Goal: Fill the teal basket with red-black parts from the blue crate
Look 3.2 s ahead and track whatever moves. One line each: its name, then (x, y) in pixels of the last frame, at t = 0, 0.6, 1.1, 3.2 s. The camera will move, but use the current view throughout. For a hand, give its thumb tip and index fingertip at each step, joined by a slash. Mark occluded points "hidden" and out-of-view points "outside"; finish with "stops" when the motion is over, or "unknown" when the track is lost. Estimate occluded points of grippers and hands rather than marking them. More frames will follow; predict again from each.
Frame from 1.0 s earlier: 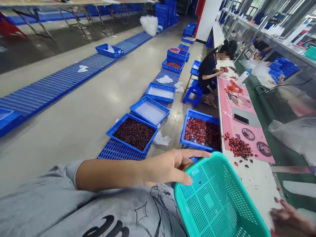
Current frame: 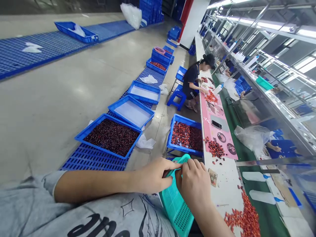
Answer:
teal plastic basket: (179, 197) (169, 181) (149, 153) (89, 114)
left hand: (170, 182)/(184, 176) (156, 167)/(165, 168) unknown
right hand: (184, 165)/(181, 174) (171, 157)/(171, 163) (143, 137)/(145, 139) (116, 126)/(117, 127)

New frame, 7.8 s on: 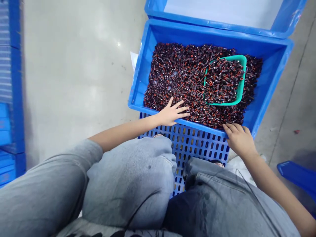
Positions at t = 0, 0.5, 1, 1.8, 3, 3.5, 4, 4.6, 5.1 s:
teal plastic basket: (225, 80) (225, 80) (225, 80) (225, 80) (225, 80) (227, 82) (230, 84) (216, 85) (214, 83)
left hand: (175, 122)/(189, 115) (175, 123)/(186, 116) (178, 125)/(187, 119) (189, 93)/(187, 94) (213, 67)/(211, 69) (204, 84)/(201, 86) (193, 77)/(188, 77) (199, 76)/(196, 78) unknown

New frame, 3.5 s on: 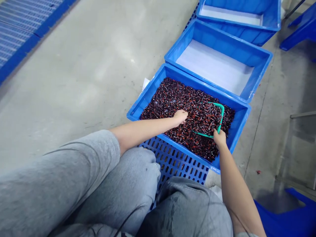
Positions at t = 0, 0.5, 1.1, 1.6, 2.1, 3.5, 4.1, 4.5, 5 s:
teal plastic basket: (207, 120) (208, 121) (198, 118) (197, 116) (194, 120) (194, 122) (197, 122) (197, 122) (194, 121)
left hand: (191, 114)/(189, 115) (183, 107)/(180, 106) (188, 108)/(186, 108) unknown

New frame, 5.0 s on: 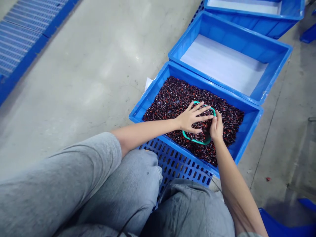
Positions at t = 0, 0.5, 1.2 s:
teal plastic basket: (199, 123) (200, 122) (225, 115)
left hand: (202, 133)/(212, 118) (192, 107)/(189, 108) (215, 89)/(209, 96)
right hand: (214, 116)/(214, 111) (211, 122)/(211, 126) (252, 115)/(243, 126)

